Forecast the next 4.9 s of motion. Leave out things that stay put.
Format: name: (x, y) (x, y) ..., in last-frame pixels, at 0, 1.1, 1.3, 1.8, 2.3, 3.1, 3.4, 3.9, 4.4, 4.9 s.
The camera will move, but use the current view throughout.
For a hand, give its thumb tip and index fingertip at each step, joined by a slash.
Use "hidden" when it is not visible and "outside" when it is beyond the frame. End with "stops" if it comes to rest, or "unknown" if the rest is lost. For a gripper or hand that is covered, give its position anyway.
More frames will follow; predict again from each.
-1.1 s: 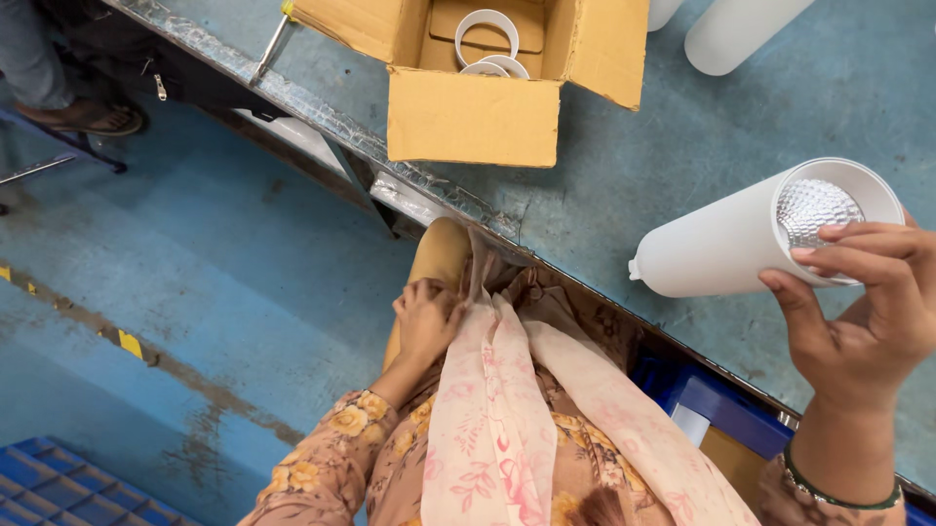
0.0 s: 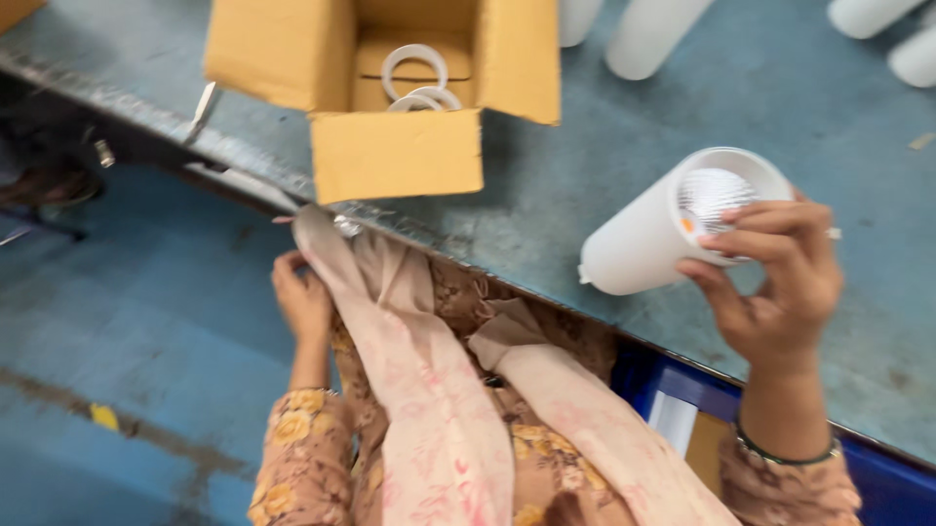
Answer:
white cylindrical lamp housing with silver reflector: (682, 224) (685, 240) (685, 237) (685, 237) (703, 225) (697, 230) stops
left hand: (310, 269)/(304, 253) (709, 154)/(739, 150) (729, 168)/(726, 156) (731, 159)/(733, 152) (702, 159)/(723, 150) (707, 163)/(735, 148) (720, 156)/(732, 143) (711, 162)/(736, 146) (714, 161)/(742, 146) (727, 158)/(735, 149)
right hand: (669, 265)/(716, 245) (667, 263)/(704, 240) (656, 270)/(691, 249) (665, 274)/(709, 259) (671, 276)/(720, 259) (678, 272)/(724, 255) (681, 273)/(733, 258) (685, 272)/(732, 256) (678, 273)/(717, 258) (675, 275)/(705, 256)

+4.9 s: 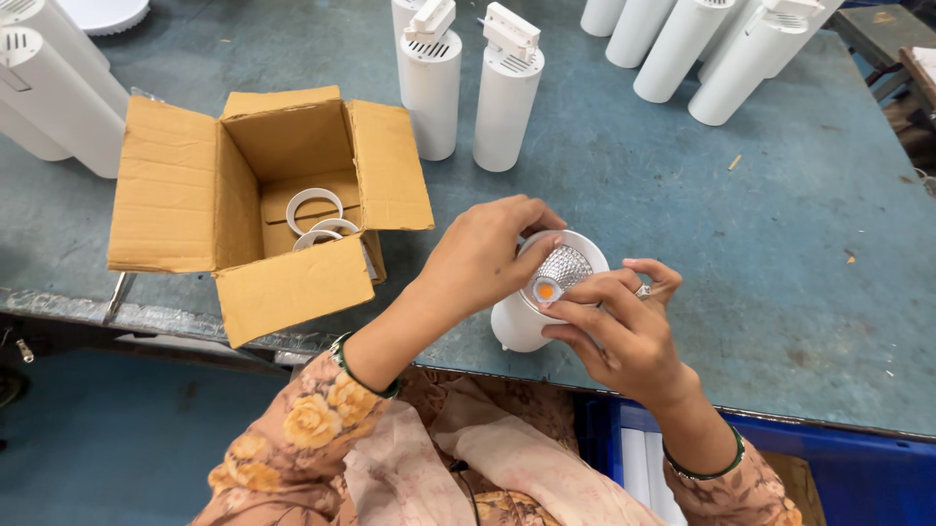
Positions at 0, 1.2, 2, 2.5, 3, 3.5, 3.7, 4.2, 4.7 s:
left hand: (545, 236)/(551, 227) (534, 238)/(548, 226) (539, 239)/(536, 229) (535, 241)/(541, 226) (535, 242)/(540, 224) (538, 237)/(538, 225) (542, 241)/(553, 226) (534, 253)/(559, 218) (574, 328)/(608, 276)
right hand: (543, 332)/(554, 313) (542, 335)/(571, 313) (547, 328)/(564, 304) (552, 324)/(574, 308) (552, 325)/(569, 305) (553, 330)/(557, 304) (532, 339)/(543, 309) (536, 329)/(568, 299) (538, 316)/(576, 236)

